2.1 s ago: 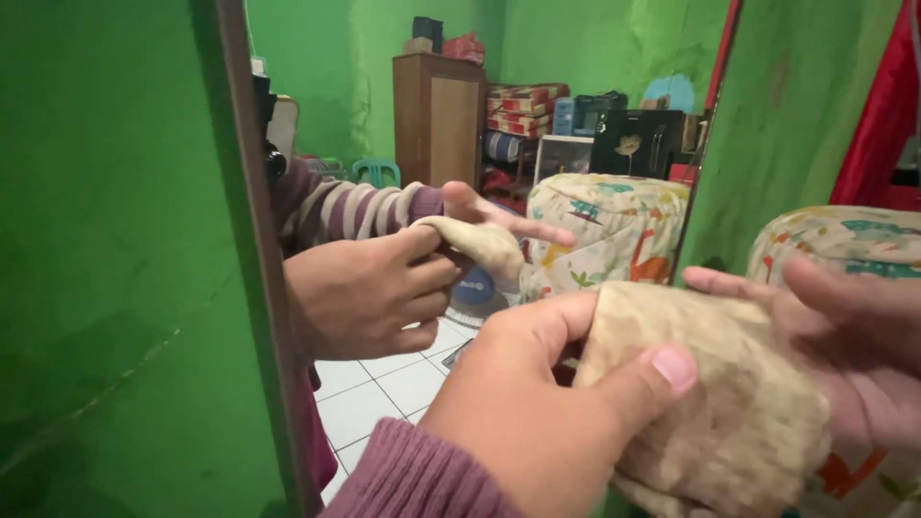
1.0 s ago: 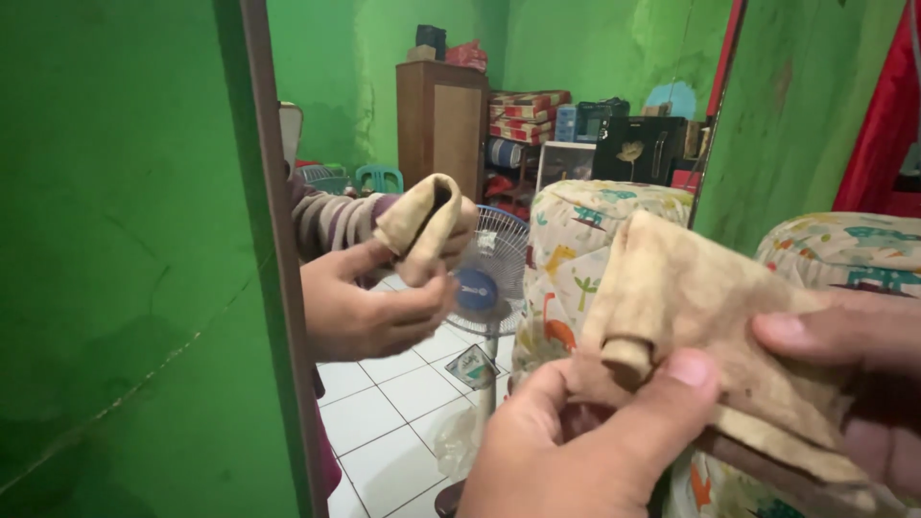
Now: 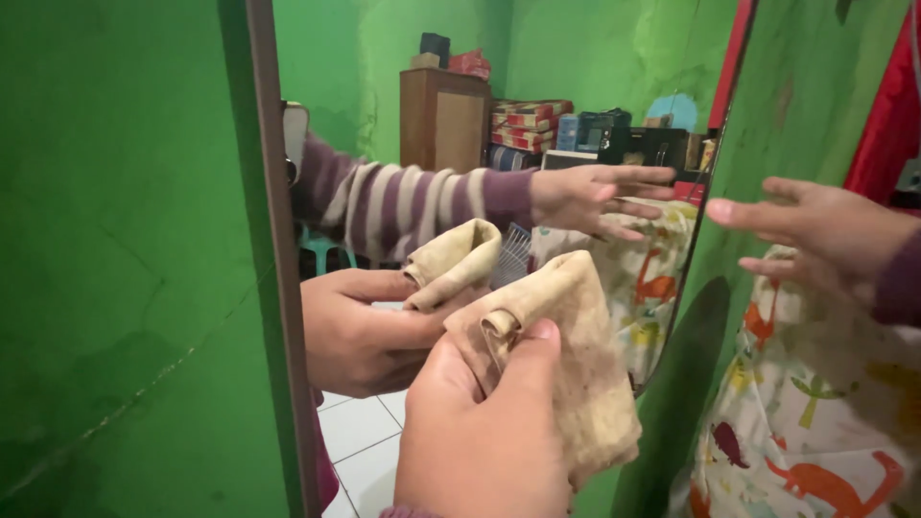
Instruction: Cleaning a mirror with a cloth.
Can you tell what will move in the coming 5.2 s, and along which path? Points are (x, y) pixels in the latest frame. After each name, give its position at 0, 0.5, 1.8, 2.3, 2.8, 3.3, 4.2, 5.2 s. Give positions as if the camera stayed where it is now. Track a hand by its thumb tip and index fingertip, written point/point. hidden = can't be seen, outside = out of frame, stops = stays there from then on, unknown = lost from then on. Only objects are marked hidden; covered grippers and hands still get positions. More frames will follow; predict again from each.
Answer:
folded beige cloth: (554, 360) (534, 379) (499, 365) (660, 88) (452, 143) (443, 309) (479, 175) (507, 339)
left hand: (541, 323)/(544, 293) (530, 329)/(524, 304) (488, 324)/(483, 311) (482, 51)/outside (431, 192)/(466, 169) (418, 406)/(458, 382) (444, 205)/(455, 192) (535, 417)/(529, 385)
right hand: (720, 208)/(776, 199) (697, 156)/(684, 150) (682, 125)/(677, 104) (685, 123)/(688, 98) (682, 126)/(684, 107) (682, 127)/(683, 106) (676, 129)/(676, 108) (684, 120)/(678, 102)

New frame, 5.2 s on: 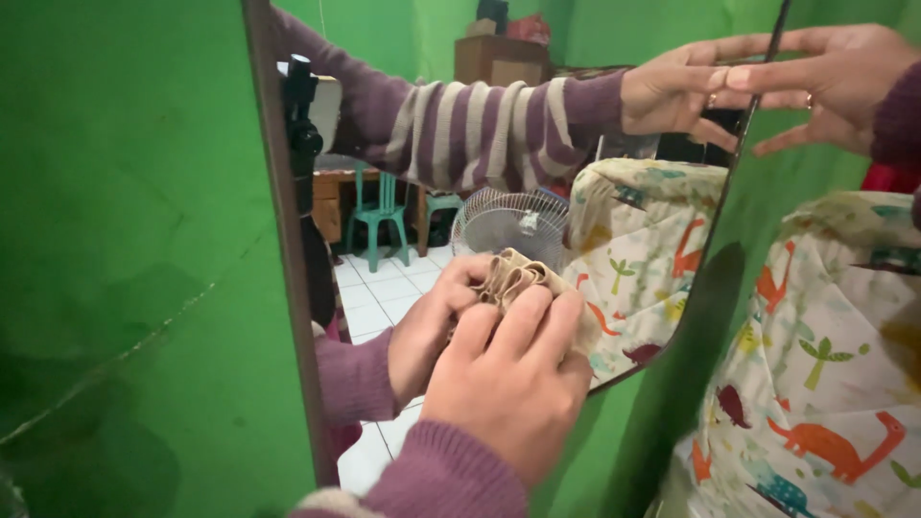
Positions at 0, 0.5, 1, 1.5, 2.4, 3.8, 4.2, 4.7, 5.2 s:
folded beige cloth: (540, 299) (508, 266) (555, 50) (525, 211) (547, 234) (564, 251) (596, 67) (575, 281) (571, 277)
left hand: (565, 376)/(560, 345) (555, 348)/(550, 323) (526, 96)/(556, 84) (557, 274)/(562, 259) (573, 301)/(582, 261) (624, 317)/(610, 299) (634, 112)/(650, 76) (540, 259)/(565, 277) (588, 351)/(591, 335)
right hand: (746, 74)/(740, 55) (736, 86)/(737, 64) (737, 82)/(740, 60) (740, 81)/(740, 55) (742, 89)/(743, 64) (757, 90)/(757, 65) (752, 87)/(726, 67) (754, 85)/(744, 60) (732, 145)/(727, 115)

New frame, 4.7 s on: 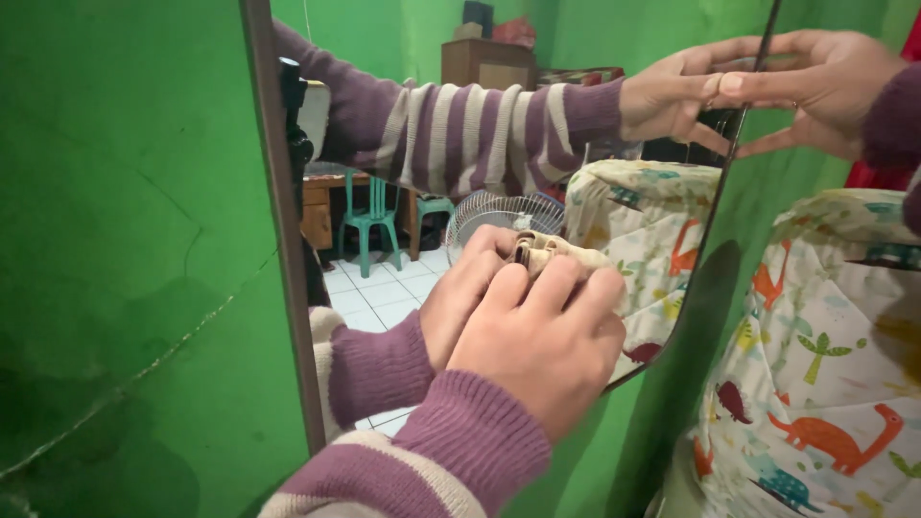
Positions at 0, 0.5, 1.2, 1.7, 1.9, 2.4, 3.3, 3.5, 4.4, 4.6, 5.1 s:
folded beige cloth: (564, 276) (560, 272) (561, 273) (568, 64) (564, 127) (571, 314) (533, 310) (523, 357) (458, 401) (442, 363) (397, 58)
left hand: (529, 255)/(553, 273) (576, 346)/(579, 329) (561, 327)/(563, 307) (596, 138)/(593, 126) (603, 199)/(599, 181) (543, 341)/(541, 302) (562, 379)/(561, 346) (551, 394)/(554, 358) outside/(558, 492) (683, 337)/(721, 261) (695, 157)/(749, 117)
right hand: (737, 82)/(727, 57) (715, 141)/(711, 111) (710, 155)/(710, 124) (709, 156)/(717, 123) (709, 155)/(714, 124) (706, 153)/(708, 119) (707, 156)/(711, 125) (708, 153)/(710, 122) (708, 157)/(709, 127) (707, 157)/(709, 126) (700, 160)/(700, 129)

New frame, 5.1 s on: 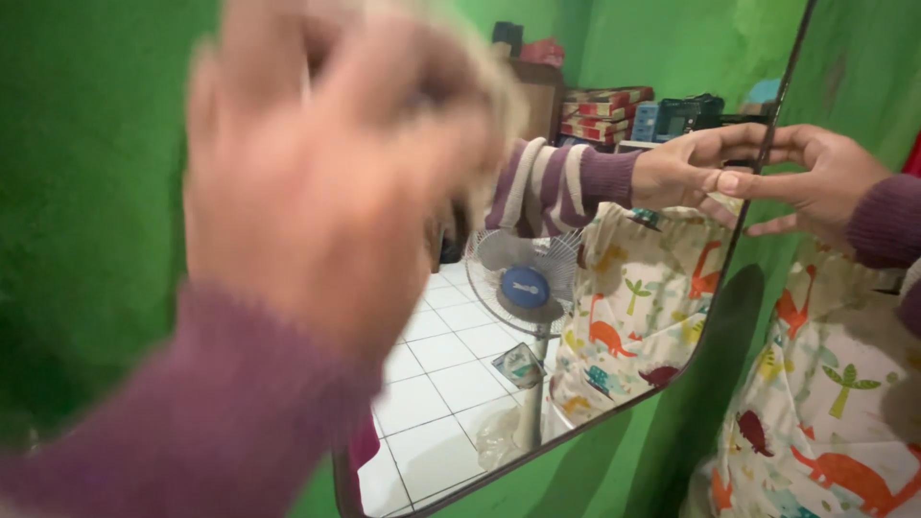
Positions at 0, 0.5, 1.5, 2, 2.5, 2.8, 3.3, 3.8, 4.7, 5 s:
folded beige cloth: (432, 79) (420, 488) (505, 429) (644, 358) (691, 329) (721, 194) (700, 122) (669, 16) (590, 253) (635, 59)
left hand: (727, 178)/(785, 139) (723, 180)/(780, 142) (741, 184)/(797, 138) (751, 180)/(820, 135) (711, 412)/(690, 403) (741, 277)/(721, 265) (765, 152)/(767, 122) (658, 180)/(673, 148) (603, 318)/(612, 294) (595, 78)/(619, 89)
right hand: (732, 181)/(733, 150) (737, 181)/(742, 149) (745, 179)/(739, 149) (751, 177)/(755, 142) (760, 177)/(767, 138) (758, 174)/(767, 133) (754, 174)/(763, 134) (753, 182)/(750, 146) (747, 175)/(757, 143) (748, 175)/(758, 138)

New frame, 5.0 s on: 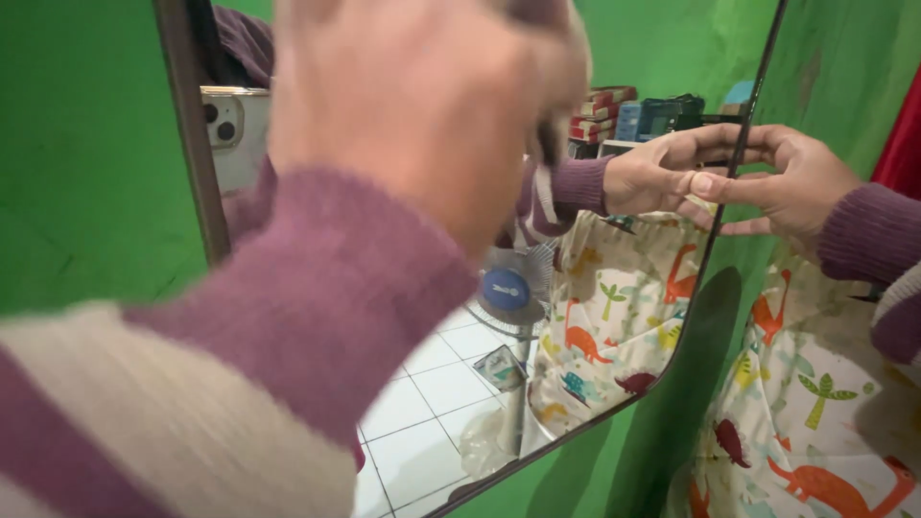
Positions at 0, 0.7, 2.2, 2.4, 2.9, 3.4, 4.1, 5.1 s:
folded beige cloth: (558, 65) (475, 372) (473, 302) (512, 117) (447, 307) (493, 60) (451, 278) (411, 381)
left hand: (518, 85)/(544, 96) (504, 436)/(504, 424) (511, 396)/(528, 384) (677, 251)/(717, 203) (694, 197)/(754, 143) (696, 183)/(756, 139) (694, 185)/(755, 141) (689, 189)/(747, 146)

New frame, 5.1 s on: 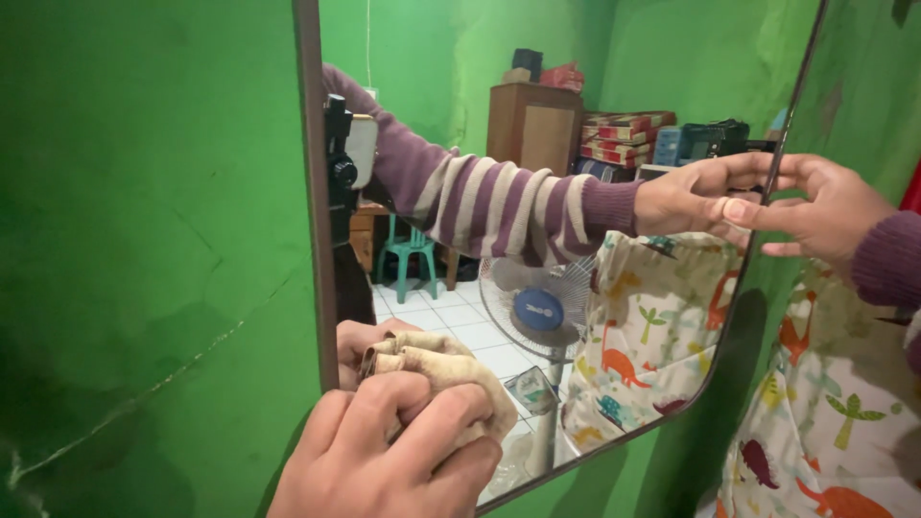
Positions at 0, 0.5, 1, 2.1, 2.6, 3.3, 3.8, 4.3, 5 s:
folded beige cloth: (446, 388) (444, 389) (453, 388) (461, 381) (539, 101) (515, 263) (494, 220) (507, 274) (609, 298)
left hand: (727, 208)/(788, 166) (729, 207)/(791, 163) (475, 468)/(486, 440) (483, 461)/(496, 441) (539, 176)/(557, 165) (543, 343)/(565, 324) (534, 301)/(552, 282) (584, 367)/(613, 334) (639, 373)/(637, 350)
right hand: (738, 210)/(746, 175) (738, 207)/(740, 176) (728, 260)/(731, 217) (715, 299)/(741, 267) (712, 301)/(739, 272) (713, 295)/(743, 268) (709, 302)/(742, 271) (710, 305)/(744, 273) (722, 304)/(757, 269)

